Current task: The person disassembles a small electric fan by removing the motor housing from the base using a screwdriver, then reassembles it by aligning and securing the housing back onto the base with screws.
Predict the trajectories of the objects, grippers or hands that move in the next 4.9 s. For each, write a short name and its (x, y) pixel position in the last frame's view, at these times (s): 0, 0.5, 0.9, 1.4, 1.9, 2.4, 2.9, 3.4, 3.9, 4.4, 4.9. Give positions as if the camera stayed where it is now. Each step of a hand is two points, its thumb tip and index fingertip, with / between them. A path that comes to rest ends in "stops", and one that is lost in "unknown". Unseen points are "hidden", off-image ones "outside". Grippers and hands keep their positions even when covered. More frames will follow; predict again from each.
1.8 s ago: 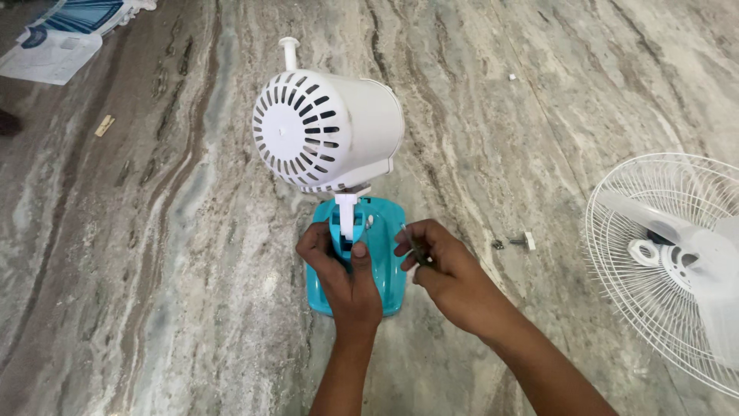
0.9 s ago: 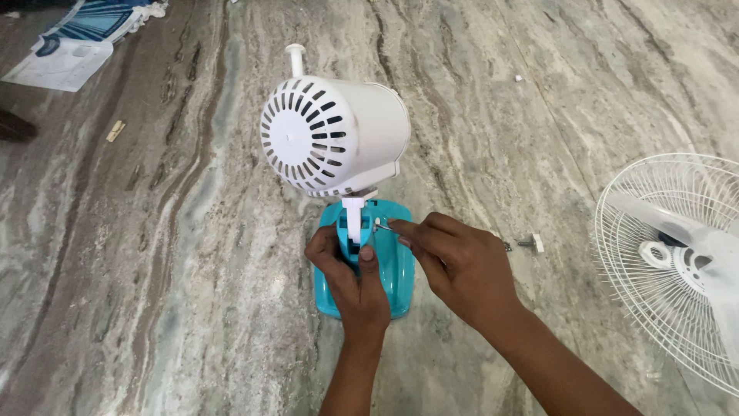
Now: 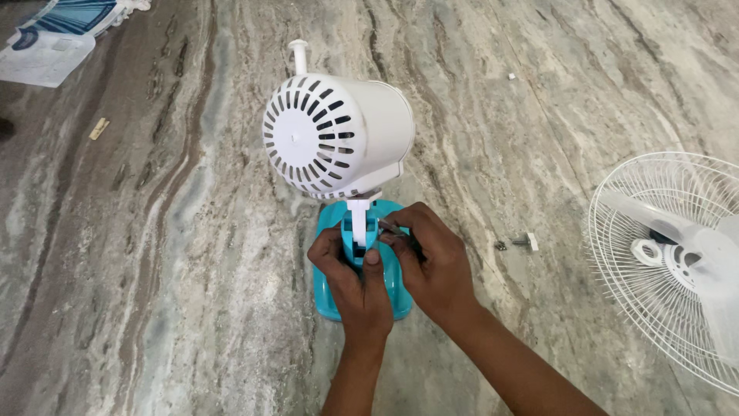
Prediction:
table fan body with white motor and teal base: (358, 206) (372, 209) (423, 229) (414, 239) (411, 243) (405, 241) (410, 240) stops
green-handled screwdriver: (409, 240) (515, 176) (515, 173) (514, 170) (514, 165) (511, 166) (515, 167) stops
left hand: (373, 251)/(340, 230) (374, 260)/(350, 229) (394, 269)/(387, 237) (413, 266)/(397, 231) (422, 279)/(394, 234) (402, 265)/(390, 232) (404, 269)/(388, 234) (411, 273)/(383, 231) (407, 270)/(383, 225) stops
right hand: (394, 239)/(389, 224) (478, 170)/(491, 158) (541, 197)/(483, 203) (479, 179)/(506, 114) (437, 182)/(484, 114) (439, 177)/(478, 116) (441, 176)/(476, 121) (444, 172)/(482, 118) (446, 174)/(481, 125) (446, 174)/(477, 130) (449, 172)/(483, 132)

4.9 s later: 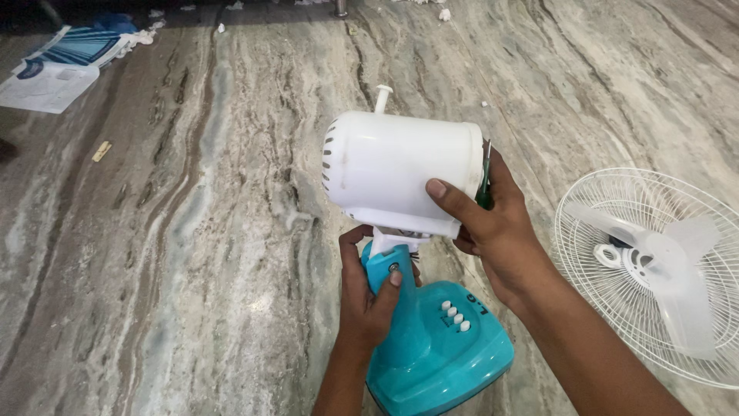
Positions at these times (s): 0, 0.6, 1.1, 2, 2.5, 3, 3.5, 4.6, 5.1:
table fan body with white motor and teal base: (398, 240) (394, 238) (398, 237) (410, 249) (407, 253) (405, 255) (408, 263) (414, 260) (418, 249)
green-handled screwdriver: (485, 183) (485, 187) (488, 186) hidden hidden hidden hidden (503, 277) (508, 271)
left hand: (396, 266)/(374, 230) (418, 271)/(371, 240) (419, 265)/(381, 240) (415, 276)/(392, 248) (417, 280)/(380, 223) (424, 285)/(382, 226) (443, 287)/(422, 260) (417, 284)/(393, 225) (413, 270)/(384, 235)
right hand: (431, 186)/(458, 154) (432, 185)/(455, 154) (434, 185)/(461, 153) (470, 189)/(463, 169) (452, 200)/(457, 150) (451, 204)/(459, 150) (458, 230)/(456, 138) (440, 268)/(525, 201) (467, 249)/(503, 214)

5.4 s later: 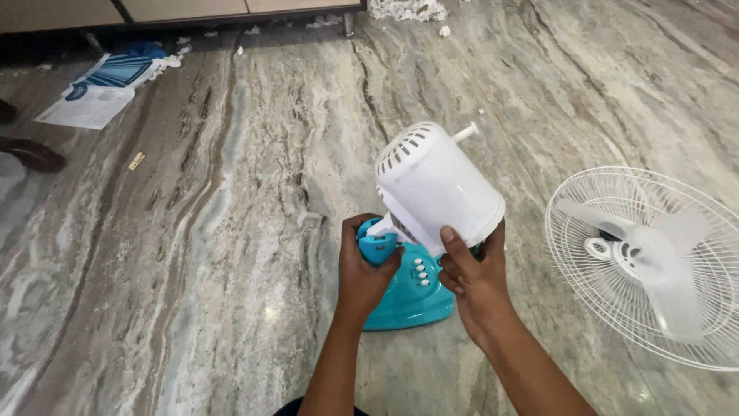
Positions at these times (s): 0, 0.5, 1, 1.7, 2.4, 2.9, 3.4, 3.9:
table fan body with white motor and teal base: (402, 230) (398, 213) (397, 215) (392, 217) (379, 216) (358, 212) (349, 209) (347, 202)
green-handled screwdriver: (478, 248) (481, 230) (530, 211) (492, 179) (440, 155) (367, 143) (355, 142) (346, 141)
left hand: (401, 250)/(374, 219) (398, 236)/(368, 205) (394, 238)/(354, 203) (394, 240)/(362, 214) (392, 241)/(364, 211) (395, 246)/(368, 211) (393, 245)/(363, 209) (398, 232)/(359, 215)
right hand: (443, 230)/(473, 204) (452, 225)/(475, 198) (511, 212)/(513, 193) (449, 228)/(456, 144) (412, 223)/(409, 126) (370, 223)/(354, 115) (360, 218)/(347, 117) (353, 219)/(351, 120)

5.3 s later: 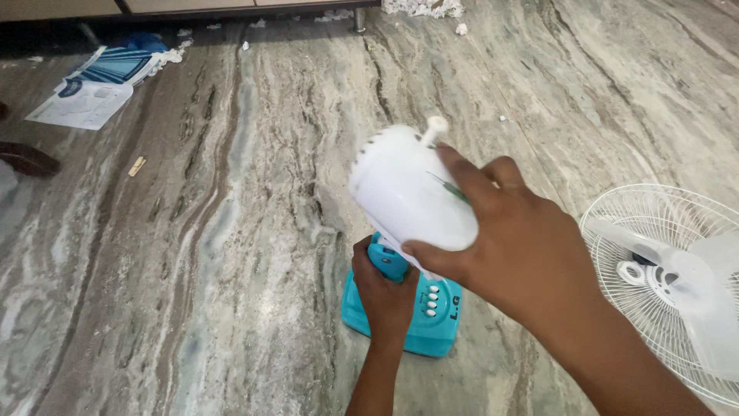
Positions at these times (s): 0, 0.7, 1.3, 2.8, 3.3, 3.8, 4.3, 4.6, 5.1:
table fan body with white motor and teal base: (395, 237) (412, 254) (440, 280) (376, 259) (378, 256) (381, 254) (388, 256) stops
green-handled screwdriver: (454, 191) (565, 283) (598, 314) (469, 304) (449, 268) (432, 250) (443, 259) (455, 273) (443, 259)
left hand: (417, 264)/(378, 239) (421, 260)/(387, 236) (437, 272)/(406, 240) (439, 270)/(415, 248) (441, 269)/(420, 255) (441, 268)/(423, 247) (444, 273)/(426, 256) (445, 276)/(422, 246) (452, 277)/(429, 255)
right hand: (414, 258)/(449, 150) (500, 292)/(521, 225) (556, 319)/(565, 280) (458, 315)/(451, 280) (440, 272)/(438, 255) (440, 270)/(435, 252) (447, 259)/(436, 263) (443, 277)/(444, 262) (444, 268)/(437, 269)

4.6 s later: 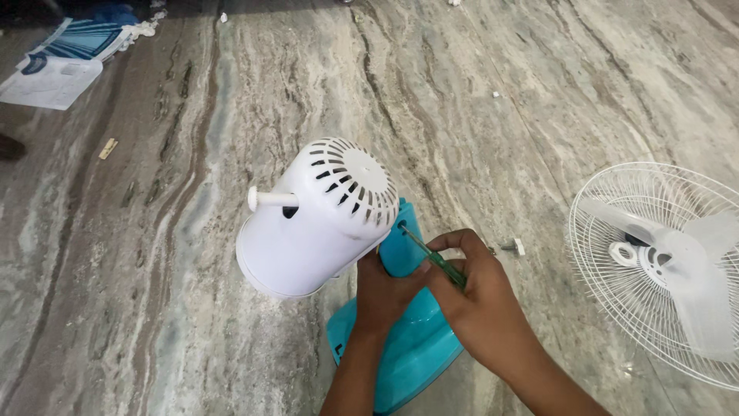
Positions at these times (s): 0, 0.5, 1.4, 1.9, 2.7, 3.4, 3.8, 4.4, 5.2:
table fan body with white motor and teal base: (371, 240) (375, 244) (374, 243) (373, 242) (372, 241) (392, 269) (394, 289) (387, 283) (328, 203)
green-handled screwdriver: (440, 261) (428, 246) (423, 241) (424, 243) (423, 245) (478, 289) (450, 288) (429, 280) (387, 243)
left hand: (431, 263)/(407, 232) (438, 263)/(415, 241) (435, 265)/(417, 235) (434, 267)/(416, 241) (435, 270)/(415, 242) (398, 294)/(382, 245) (396, 285)/(377, 232) (400, 290)/(393, 231) (353, 235)/(310, 223)
right hand: (427, 266)/(429, 250) (429, 256)/(422, 257) (431, 259)/(434, 245) (436, 252)/(422, 257) (429, 249)/(417, 260) (444, 306)/(460, 294) (432, 338)/(406, 277) (417, 336)/(396, 287) (360, 240)/(360, 241)

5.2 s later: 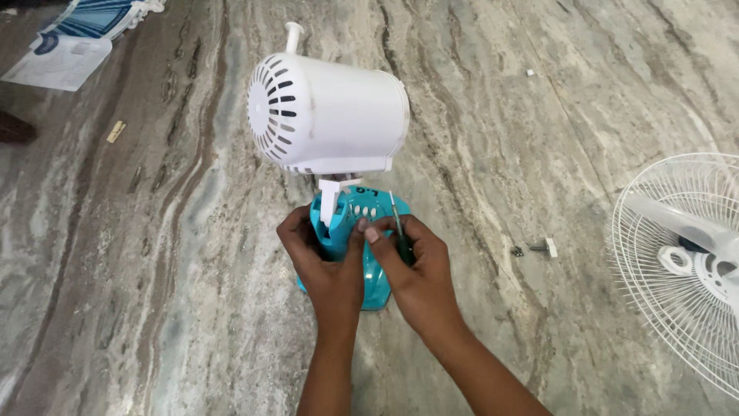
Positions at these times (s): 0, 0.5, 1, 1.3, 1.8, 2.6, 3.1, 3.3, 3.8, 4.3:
table fan body with white motor and teal base: (331, 187) (329, 185) (329, 186) (330, 187) (333, 188) (353, 194) (376, 187) (376, 207) (362, 209) (394, 207)
green-handled screwdriver: (400, 233) (394, 239) (401, 233) (395, 237) (377, 233) (424, 241) (463, 260) (460, 255) (404, 183) (446, 233)
left hand: (361, 224)/(310, 209) (359, 221)/(312, 208) (359, 222)/(312, 207) (359, 224)/(314, 207) (363, 224)/(316, 209) (376, 234)/(334, 208) (382, 232)/(348, 196) (370, 225)/(349, 200) (361, 216)/(352, 204) (401, 242)/(373, 202)
right hand: (367, 230)/(368, 231) (382, 238)/(376, 226) (386, 238)/(375, 222) (383, 243)/(371, 228) (383, 241)/(371, 230) (406, 244)/(399, 235) (441, 261)/(444, 242) (444, 258)/(440, 240) (389, 180)/(385, 181) (437, 224)/(437, 221)

